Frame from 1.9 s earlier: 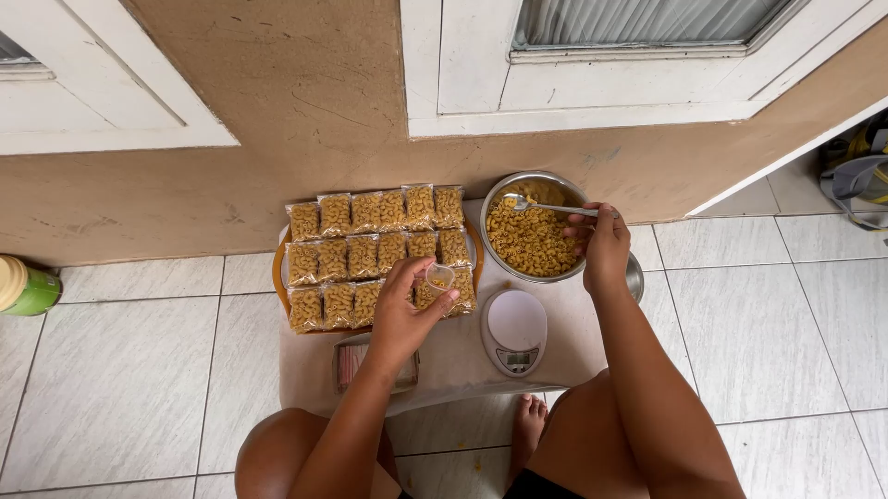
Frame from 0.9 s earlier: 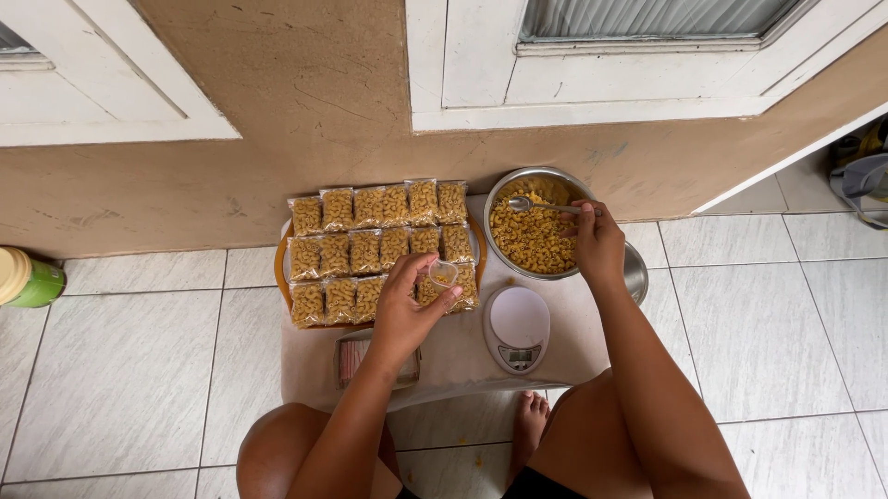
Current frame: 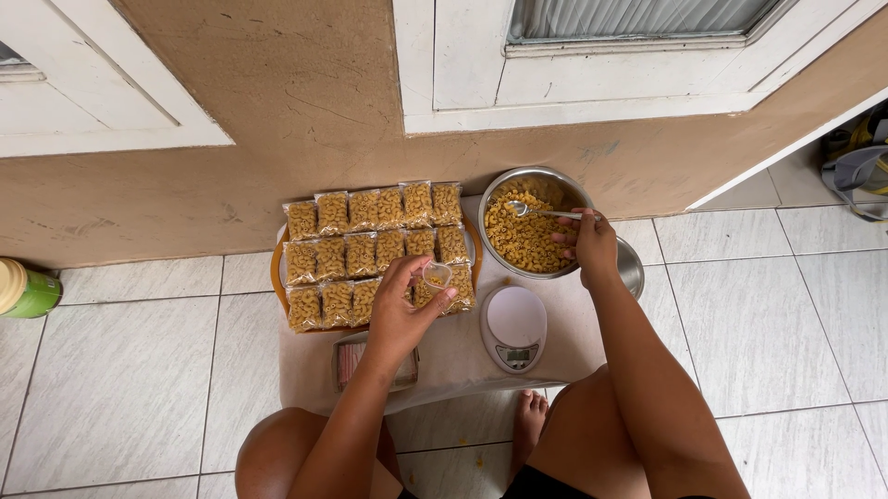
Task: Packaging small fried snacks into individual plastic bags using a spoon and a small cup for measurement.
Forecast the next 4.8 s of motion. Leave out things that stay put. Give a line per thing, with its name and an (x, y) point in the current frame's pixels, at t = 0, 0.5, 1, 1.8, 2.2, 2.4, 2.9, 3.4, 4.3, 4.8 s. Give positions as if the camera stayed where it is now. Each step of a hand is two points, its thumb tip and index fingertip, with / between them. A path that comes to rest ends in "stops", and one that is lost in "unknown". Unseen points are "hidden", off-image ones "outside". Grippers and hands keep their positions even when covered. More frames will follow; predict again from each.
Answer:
metal spoon: (549, 213) (542, 215) (506, 253) (542, 214) (546, 211) (551, 205) (534, 224) (514, 224) (563, 182) (554, 210)
small clear zip bag: (434, 279) (438, 279) (437, 279) (436, 279) (435, 279) (435, 279) (439, 278) (444, 271) (465, 198) (462, 235)
left hand: (454, 290)/(432, 257) (458, 293)/(435, 258) (455, 291)/(434, 259) (454, 292)/(432, 259) (454, 291)/(432, 258) (454, 291)/(432, 258) (459, 292)/(436, 256) (457, 290)/(440, 253) (484, 219)/(468, 172) (473, 258)/(463, 209)
right hand: (593, 212)/(574, 212) (607, 207)/(579, 209) (556, 254)/(533, 252) (580, 212)/(562, 213) (589, 211)/(570, 211) (599, 207)/(577, 207) (599, 213)/(571, 216) (571, 221)/(546, 220) (619, 175)/(590, 178) (588, 196)/(572, 204)

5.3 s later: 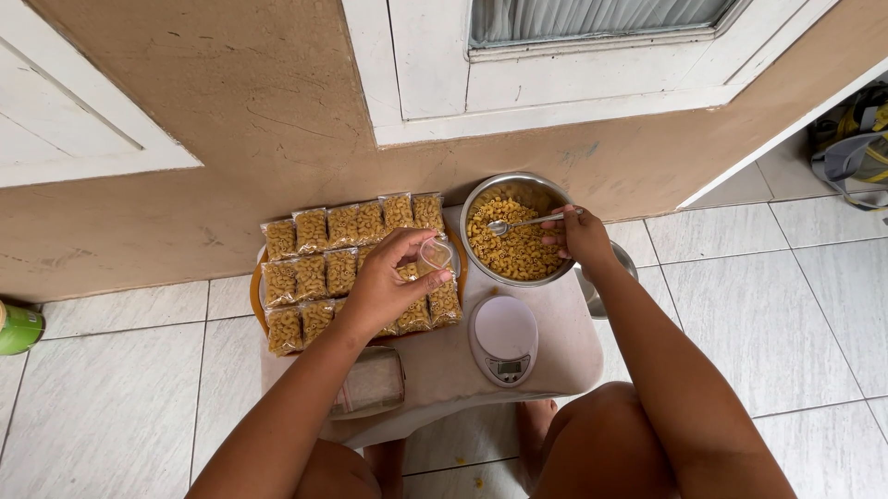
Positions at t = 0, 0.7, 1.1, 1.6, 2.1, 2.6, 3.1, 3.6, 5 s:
metal spoon: (530, 222) (525, 223) (527, 219) (527, 205) (493, 221) (495, 225) (481, 238) (483, 248) (525, 224)
right hand: (573, 208)/(555, 215) (564, 208)/(547, 214) (569, 206)/(552, 214) (577, 192)/(554, 200) (551, 207)/(526, 212) (540, 205)/(520, 215) (525, 214)/(505, 225) (519, 221)/(501, 234) (561, 212)/(544, 218)

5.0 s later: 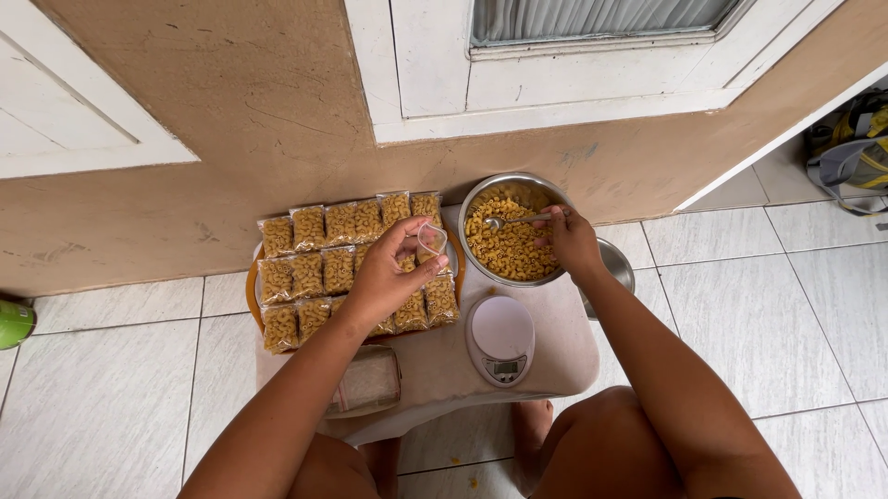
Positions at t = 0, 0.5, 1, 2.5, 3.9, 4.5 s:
metal spoon: (523, 220) (530, 218) (536, 213) (529, 200) (523, 219) (526, 204)
left hand: (442, 266)/(431, 220) (437, 267)/(428, 221) (439, 269)/(430, 223) (427, 252)/(420, 219) (437, 267)/(429, 222) (436, 269)/(430, 226)
right hand: (559, 209)/(542, 215) (573, 206)/(556, 213) (580, 203)/(563, 210) (573, 191)/(553, 196) (563, 210)/(545, 215) (579, 195)/(555, 200)

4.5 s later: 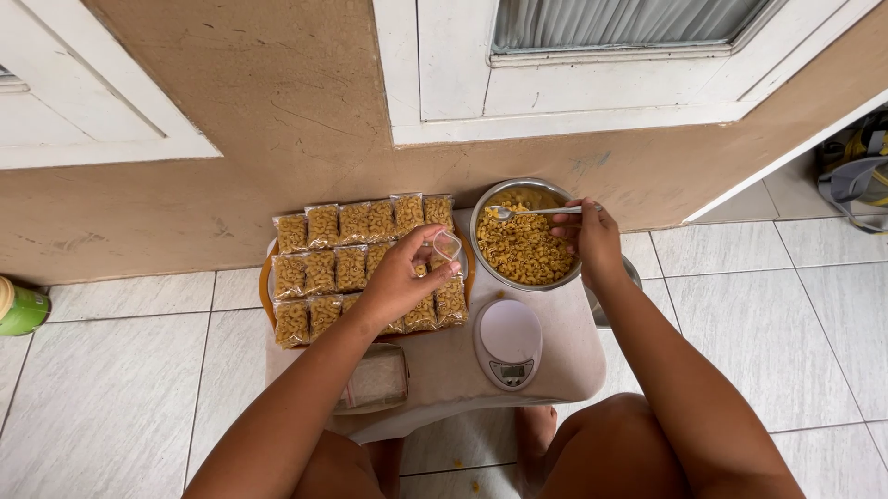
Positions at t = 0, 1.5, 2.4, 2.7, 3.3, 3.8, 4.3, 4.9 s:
metal spoon: (540, 211) (530, 226) (534, 224) (532, 224) (535, 223) (536, 207) (525, 199) (528, 226)
right hand: (592, 203)/(568, 207) (568, 218)/(551, 221) (574, 216)/(556, 220) (572, 217)/(554, 221) (578, 214)/(559, 218) (600, 193)/(570, 199) (578, 199)/(554, 197) (561, 219)/(542, 223)

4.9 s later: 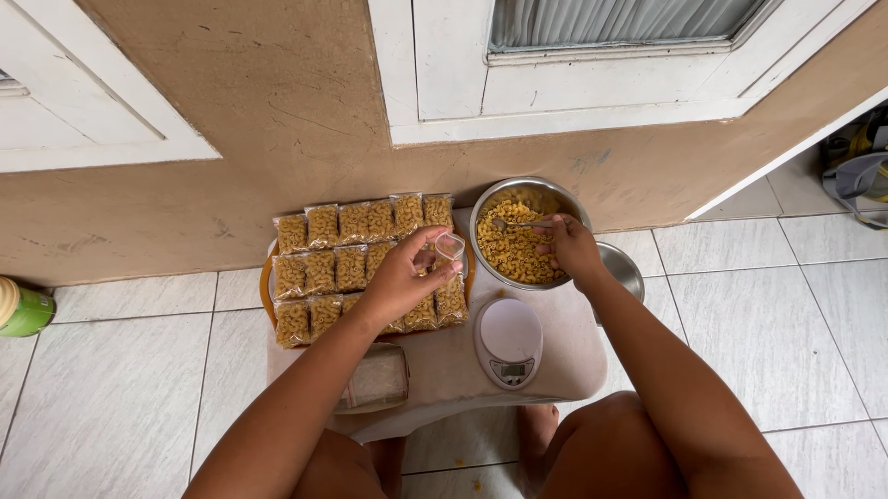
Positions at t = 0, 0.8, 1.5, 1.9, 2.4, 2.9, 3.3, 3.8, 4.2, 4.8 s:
metal spoon: (529, 225) (539, 216) (502, 225) (534, 194) (527, 224) (532, 222) (528, 222) (531, 220) (537, 205) (509, 209)
small clear zip bag: (448, 249) (444, 250) (442, 246) (432, 235) (446, 246) stops
left hand: (455, 270)/(448, 231) (448, 273)/(443, 231) (448, 265)/(440, 228) (440, 255)/(433, 222) (451, 266)/(443, 225) stops
right hand: (561, 217)/(542, 221) (585, 209)/(565, 214) (549, 221)/(525, 220) (586, 195)/(562, 193) (561, 217)/(543, 222) (573, 214)/(554, 218) (565, 217)/(548, 219) (573, 213)/(554, 218) (591, 196)/(565, 200) (566, 215)/(541, 209)

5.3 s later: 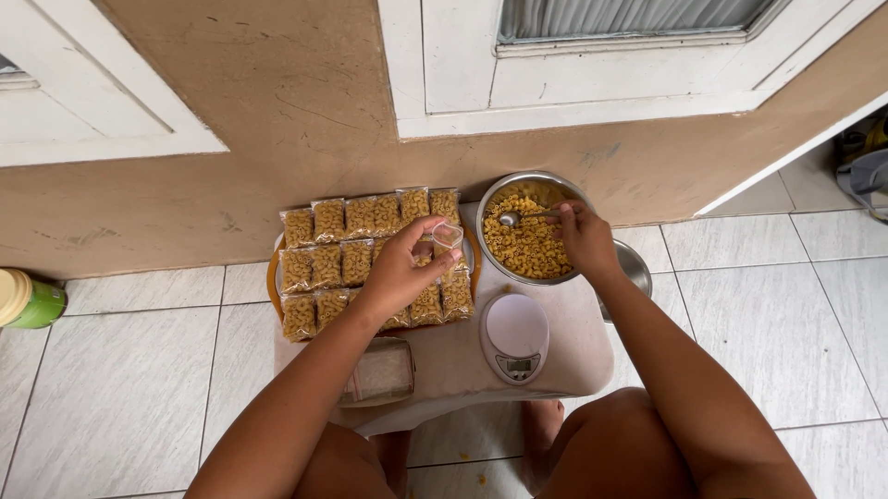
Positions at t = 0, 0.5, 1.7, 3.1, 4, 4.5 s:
metal spoon: (536, 215) (536, 217) (541, 212) (534, 224) (528, 244) (528, 244)
small clear zip bag: (447, 240) (454, 243) (452, 242) (452, 244) (527, 272) (532, 273)
left hand: (453, 257)/(446, 220) (457, 263)/(453, 223) (459, 263)/(453, 223) (468, 260)/(455, 238) (525, 290)/(525, 270) (531, 310)/(526, 282)
right hand: (565, 207)/(553, 215) (575, 208)/(556, 213) (580, 207)/(560, 210) (552, 234)/(544, 224) (532, 303)/(535, 267) (537, 280)/(543, 233)

